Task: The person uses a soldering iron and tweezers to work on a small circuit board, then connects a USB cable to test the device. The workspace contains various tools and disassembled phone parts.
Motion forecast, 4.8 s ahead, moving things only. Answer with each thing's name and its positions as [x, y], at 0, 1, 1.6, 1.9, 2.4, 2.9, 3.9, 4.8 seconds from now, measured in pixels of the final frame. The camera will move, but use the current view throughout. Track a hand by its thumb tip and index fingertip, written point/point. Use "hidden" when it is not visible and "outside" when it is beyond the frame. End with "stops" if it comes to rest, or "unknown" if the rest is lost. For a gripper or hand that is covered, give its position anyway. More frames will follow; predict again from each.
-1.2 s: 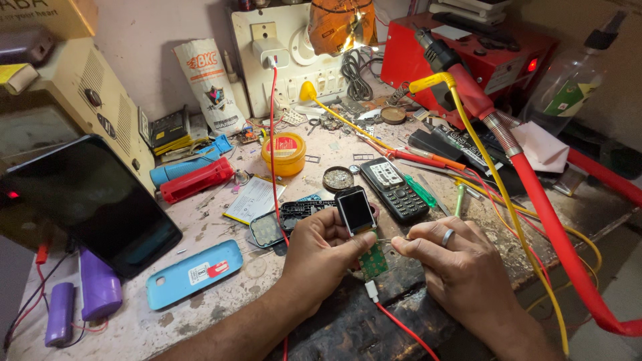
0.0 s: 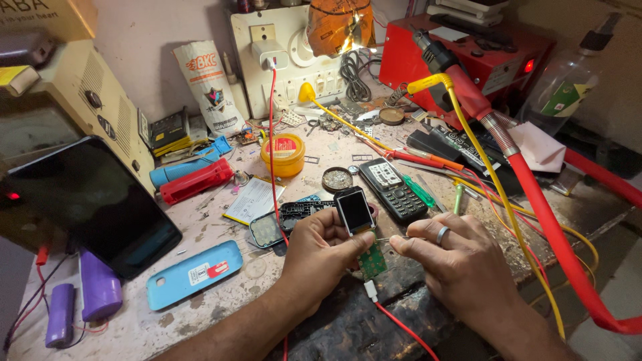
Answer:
phone circuit board with screen and red battery: [362, 234] [362, 233] [361, 233] [361, 233] [361, 234] [363, 231] [361, 224] [381, 241]
metal tweezers: [386, 239] [385, 240] [385, 239] [385, 240] [385, 242] [398, 242] [436, 253] [436, 253]
red USB cable with white plug: [386, 313] [386, 313] [386, 313] [386, 313] [386, 313] [386, 313] [402, 295] [428, 296]
left hand: [371, 235]/[369, 227] [370, 235]/[365, 228] [370, 234]/[365, 228] [369, 234]/[364, 228] [370, 235]/[367, 228] [372, 232]/[371, 219] [370, 229]/[362, 214] [391, 253]/[384, 228]
right hand: [427, 259]/[397, 239] [423, 263]/[396, 241] [425, 263]/[397, 240] [428, 262]/[398, 240] [426, 269]/[397, 244] [403, 256]/[405, 242] [383, 278]/[396, 268] [400, 275]/[409, 256]

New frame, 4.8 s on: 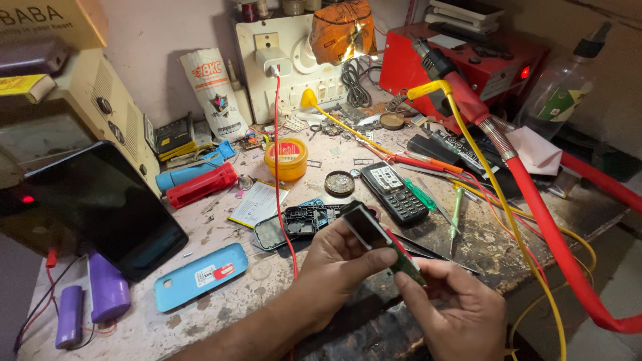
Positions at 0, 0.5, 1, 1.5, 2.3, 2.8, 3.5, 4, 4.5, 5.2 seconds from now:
phone circuit board with screen and red battery: [382, 244] [373, 227] [372, 229] [372, 235] [367, 227] [371, 231] [372, 229] [368, 222] [367, 224] [371, 229]
red USB cable with white plug: [428, 297] [412, 294] [419, 275] [432, 261] [438, 262] [434, 258] [437, 263] [432, 255] stops
left hand: [392, 255]/[385, 230] [379, 235]/[379, 211] [378, 247]/[382, 215] [383, 262]/[385, 223] [382, 251]/[385, 220] [386, 256]/[388, 225] [386, 253]/[390, 221] [379, 239]/[385, 213] [380, 244]/[383, 214] [389, 256]/[394, 228]
right hand: [402, 277]/[410, 258] [384, 278]/[402, 243] [412, 274]/[413, 256] [423, 264]/[420, 247] [418, 256]/[420, 240] [424, 261]/[425, 244] [425, 260]/[423, 245] [421, 263]/[418, 241] stops

